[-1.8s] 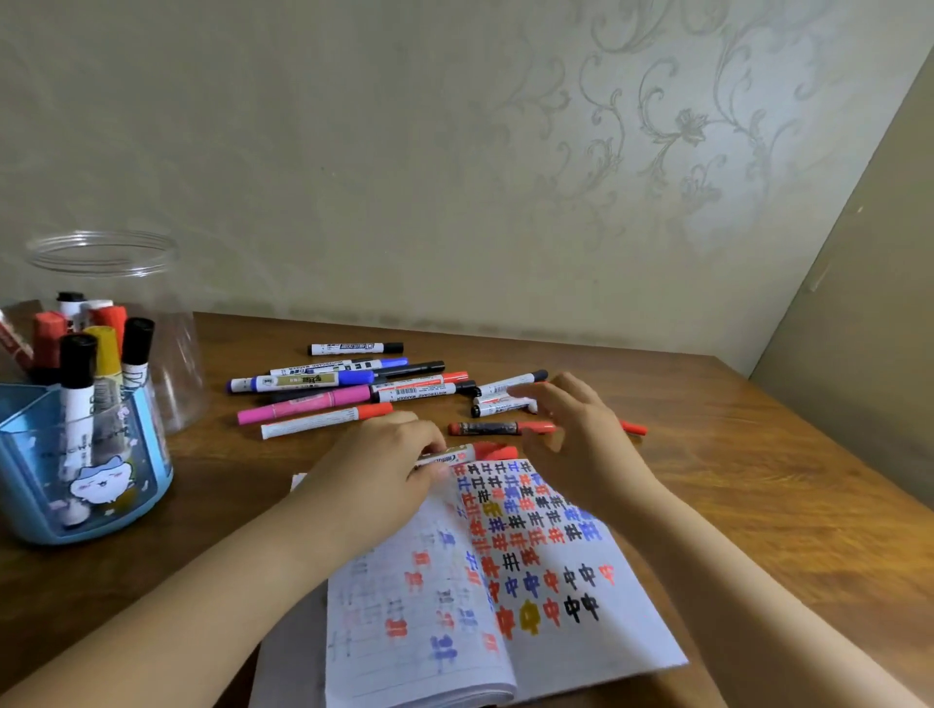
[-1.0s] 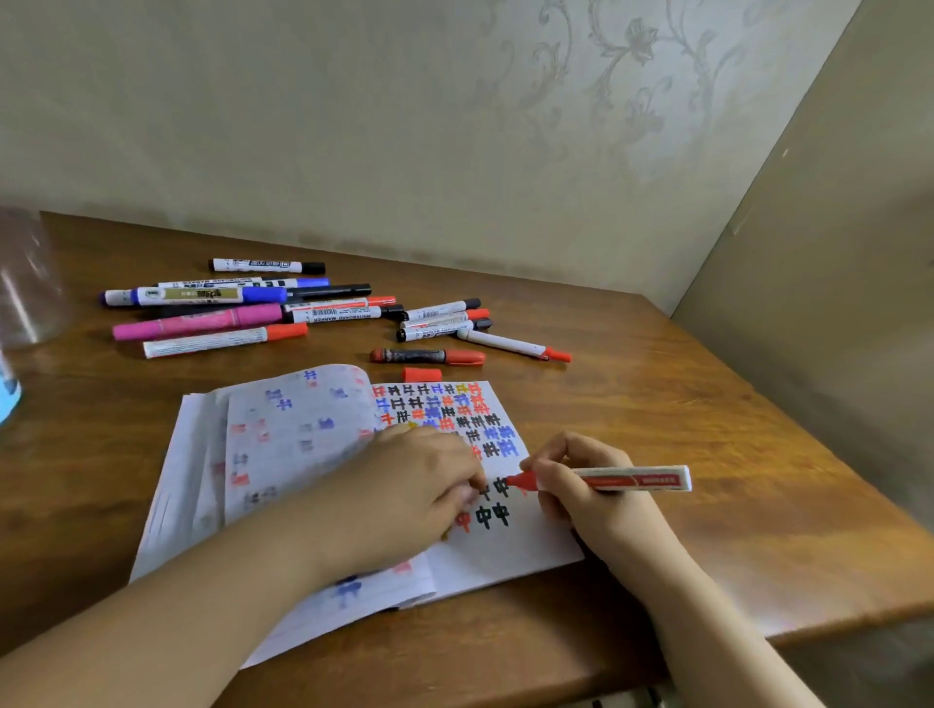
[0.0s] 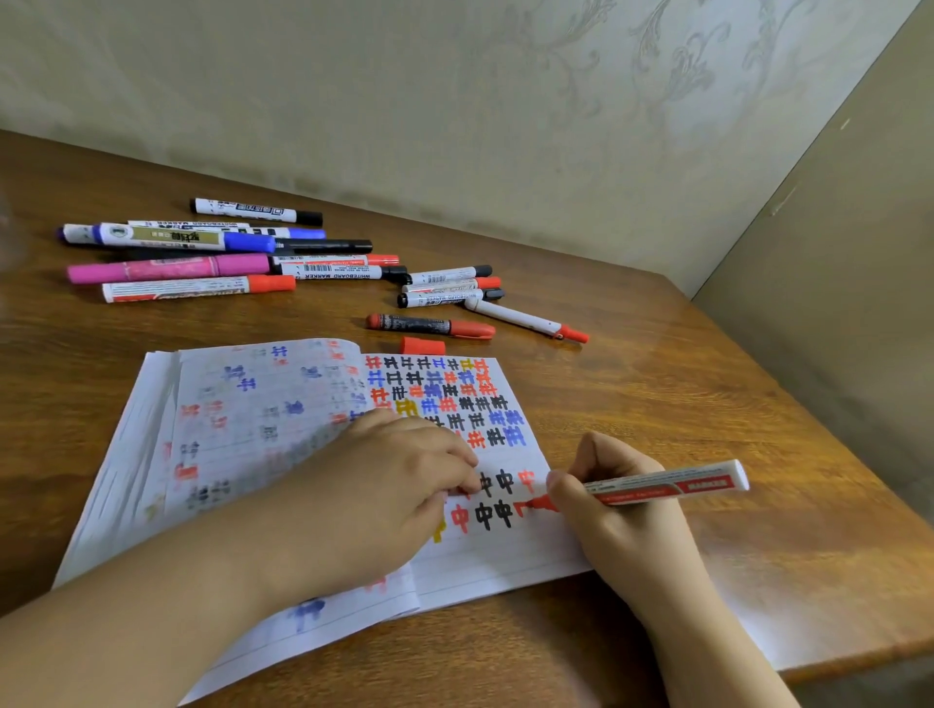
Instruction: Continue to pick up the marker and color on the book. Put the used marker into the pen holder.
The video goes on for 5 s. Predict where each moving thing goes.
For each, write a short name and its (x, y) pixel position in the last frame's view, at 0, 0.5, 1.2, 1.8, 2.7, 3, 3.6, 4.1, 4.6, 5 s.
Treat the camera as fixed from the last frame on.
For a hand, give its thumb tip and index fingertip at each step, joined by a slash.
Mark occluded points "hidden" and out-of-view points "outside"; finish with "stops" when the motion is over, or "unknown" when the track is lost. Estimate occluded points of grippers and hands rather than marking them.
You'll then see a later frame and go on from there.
white marker with red label: (645, 488) (653, 487) (635, 401) (560, 342) (375, 270) (317, 255) outside outside outside outside
red marker cap: (423, 346) (423, 346) (423, 346) (417, 316) (226, 329) (176, 331) outside outside outside outside
left hand: (457, 473)/(509, 474) (450, 471)/(513, 464) (419, 361)/(429, 354) (417, 309)/(444, 274) (205, 348)/(246, 323) (169, 332)/(202, 340) outside unknown
right hand: (546, 477)/(584, 499) (547, 476)/(583, 503) (525, 401)/(552, 409) (491, 329)/(489, 353) (214, 245)/(236, 317) (143, 239)/(171, 318) outside outside outside outside

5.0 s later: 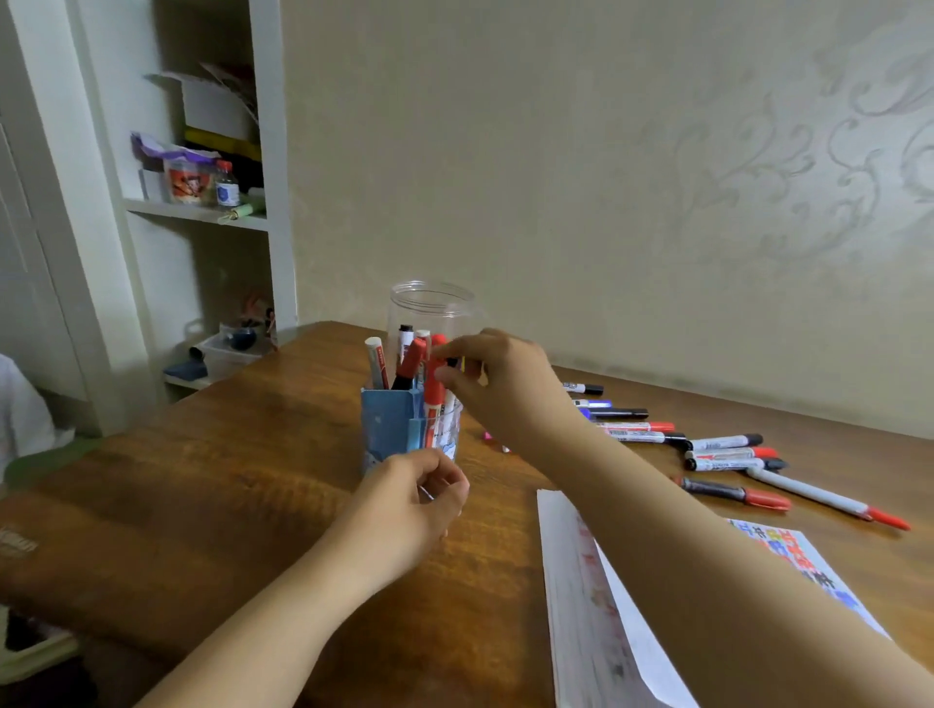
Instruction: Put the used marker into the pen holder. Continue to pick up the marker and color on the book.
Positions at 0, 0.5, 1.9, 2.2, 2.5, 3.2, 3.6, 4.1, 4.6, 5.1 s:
white marker with red label: (433, 406) (458, 414) stops
red marker cap: (436, 362) (459, 368) stops
black marker with red end: (714, 489) (714, 489) (670, 506) (672, 515) (731, 543) outside outside outside outside (909, 574)
red cap with clip: (768, 501) hidden (787, 579) (752, 598) (792, 620) (746, 617) (748, 619) (749, 623) (738, 597) (728, 556)
blue pen holder: (409, 429) (406, 448) stops
open notebook: (642, 613) (642, 613) (642, 613) (642, 613) (642, 613) (726, 631) (723, 632) (724, 633) (702, 625) (702, 625)
left hand: (470, 475)/(469, 484) (680, 464)/(688, 471) (696, 509)/(681, 506) (702, 516)/(687, 518) (854, 545)/(795, 586) (788, 626)/(803, 626) (785, 627)/(801, 630) (782, 631)/(801, 636) (763, 603)/(777, 586) (711, 526)/(739, 526)
right hand: (437, 362)/(427, 343) (725, 467)/(707, 459) (762, 575)/(742, 540) (736, 573)/(736, 523) (793, 556)/(778, 532) outside (932, 669)/outside outside (853, 616)/(879, 632) (841, 537)/(846, 565)

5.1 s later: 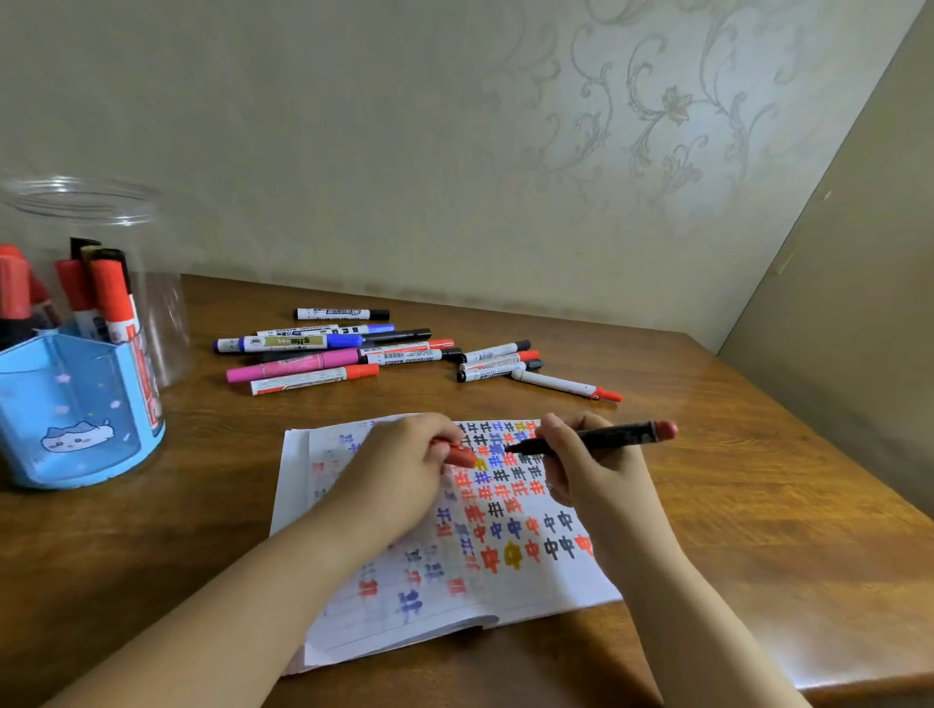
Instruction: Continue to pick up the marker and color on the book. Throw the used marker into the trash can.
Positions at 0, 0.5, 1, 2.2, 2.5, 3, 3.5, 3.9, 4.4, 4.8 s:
black marker with red end: (600, 438) (581, 414) (536, 406) outside hidden hidden hidden hidden hidden hidden
red cap with clip: (460, 457) (471, 444) (442, 459) outside hidden hidden hidden hidden hidden hidden
red and white board marker: (299, 380) (299, 380) (299, 380) (299, 380) (299, 380) (299, 380) (299, 380) (299, 380) (335, 375) (388, 383)
left hand: (445, 432)/(472, 427) (456, 449)/(479, 425) (449, 458)/(473, 473) outside unknown
right hand: (538, 419)/(540, 443) (508, 399)/(525, 428) (505, 393)/(458, 419) outside unknown

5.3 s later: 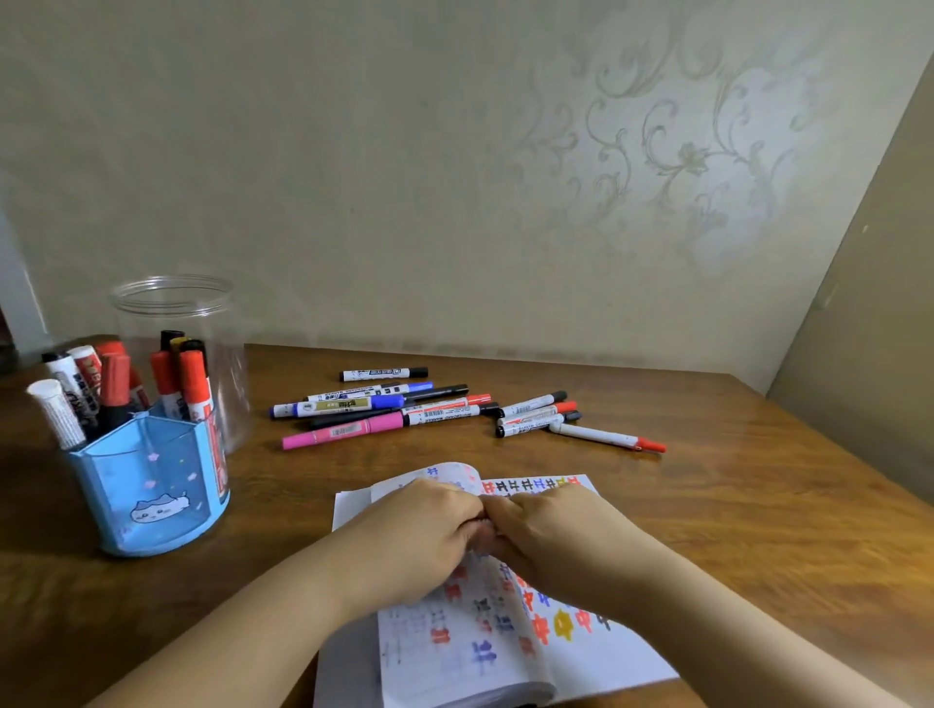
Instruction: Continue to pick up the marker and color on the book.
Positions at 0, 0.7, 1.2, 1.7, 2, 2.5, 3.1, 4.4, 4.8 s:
red and white board marker: (480, 521) (472, 526) (476, 521) (435, 498) (479, 482) (676, 578) (690, 636) (659, 634) (676, 610)
wide red marker cap: hidden hidden (509, 519) (525, 534) (526, 526) stops
left hand: (489, 513)/(485, 543) (487, 518)/(468, 531) (479, 504)/(462, 521) (439, 500)/(434, 499) (494, 481)/(480, 495) (552, 588)/(556, 595) (527, 621)/(550, 601) (523, 629)/(544, 603) (508, 566)/(519, 540)
right hand: (477, 528)/(502, 538) (468, 544)/(468, 540) (494, 523)/(488, 490) (513, 536)/(499, 488) (508, 522)/(479, 471) (592, 557)/(619, 560) (577, 604)/(601, 637) (556, 613)/(605, 647) (569, 584)/(595, 604)

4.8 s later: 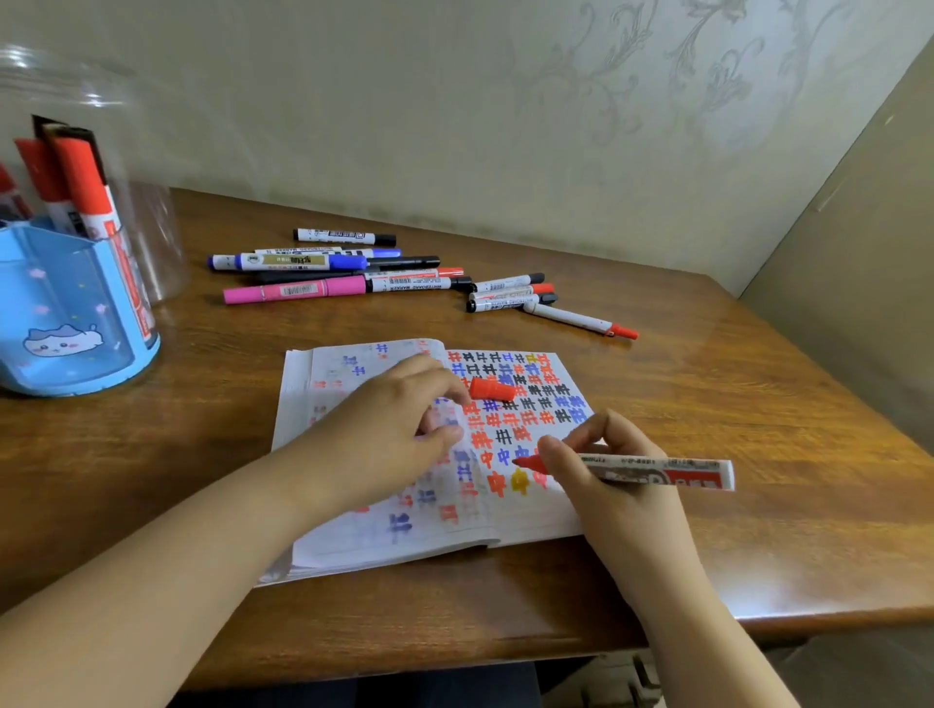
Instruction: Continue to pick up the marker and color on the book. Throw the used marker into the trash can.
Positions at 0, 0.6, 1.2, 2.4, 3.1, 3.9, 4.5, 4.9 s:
red and white board marker: (635, 469) (633, 382) (597, 357) outside hidden hidden hidden hidden
wide red marker cap: (492, 390) (473, 342) (464, 374) outside hidden hidden hidden hidden
white marker with black end: (504, 302) (504, 302) (504, 302) (504, 302) (504, 302) (504, 302) (485, 302) (450, 297)
left hand: (471, 423)/(485, 400) (483, 344)/(509, 318) (458, 381)/(475, 357) outside unknown
right hand: (534, 440)/(558, 459) (551, 354)/(567, 376) (504, 335)/(525, 363) outside unknown

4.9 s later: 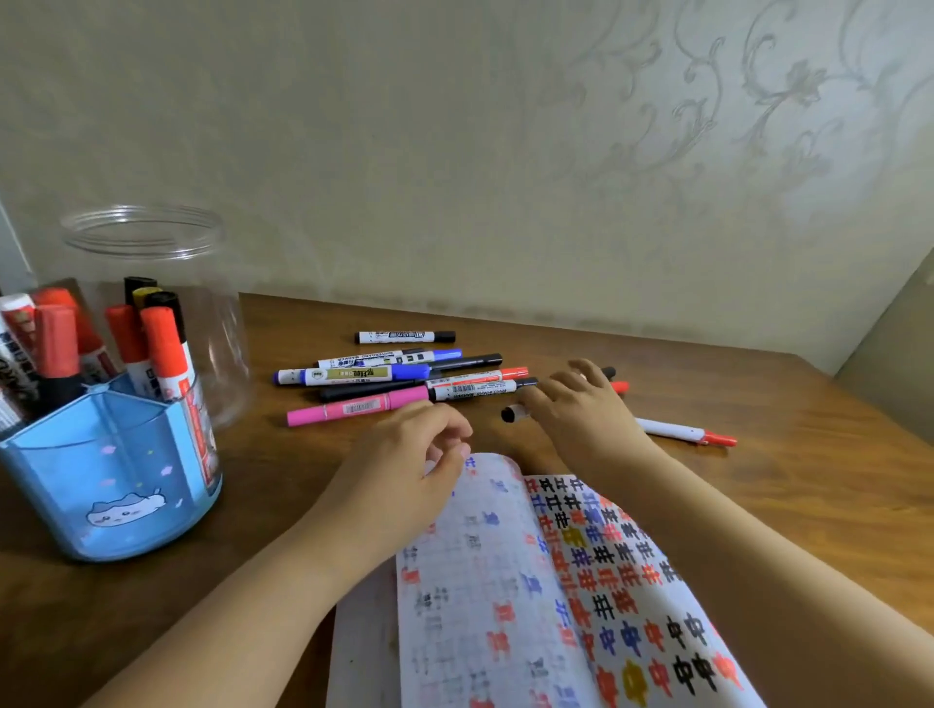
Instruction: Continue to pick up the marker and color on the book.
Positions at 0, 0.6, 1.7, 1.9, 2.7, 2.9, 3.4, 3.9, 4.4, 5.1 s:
white marker with black end: (521, 413) (498, 466) (488, 492) (486, 493) (461, 436) (465, 447) (542, 482) (807, 653) outside outside
black marker cap: hidden hidden hidden hidden (536, 449) (527, 461) (535, 474) (544, 490) stops
open notebook: (533, 599) (533, 599) (533, 599) (533, 599) (533, 599) (533, 599) (533, 599) (536, 637) (534, 632) (530, 625)
left hand: (470, 432)/(482, 425) (467, 430)/(493, 435) (495, 492)/(497, 474) (493, 484)/(495, 482) (459, 439)/(458, 418) (464, 442)/(466, 427) (571, 482)/(564, 485) (622, 650)/(636, 641) (595, 660)/(621, 684) (596, 657)/(619, 683)
right hand: (550, 410)/(534, 411) (510, 478)/(503, 445) (489, 499)/(494, 487) (483, 500)/(482, 484) (534, 461)/(507, 420) (543, 474)/(496, 416) (569, 519)/(560, 505) (660, 637)/(710, 678) (643, 706)/outside (643, 703)/outside

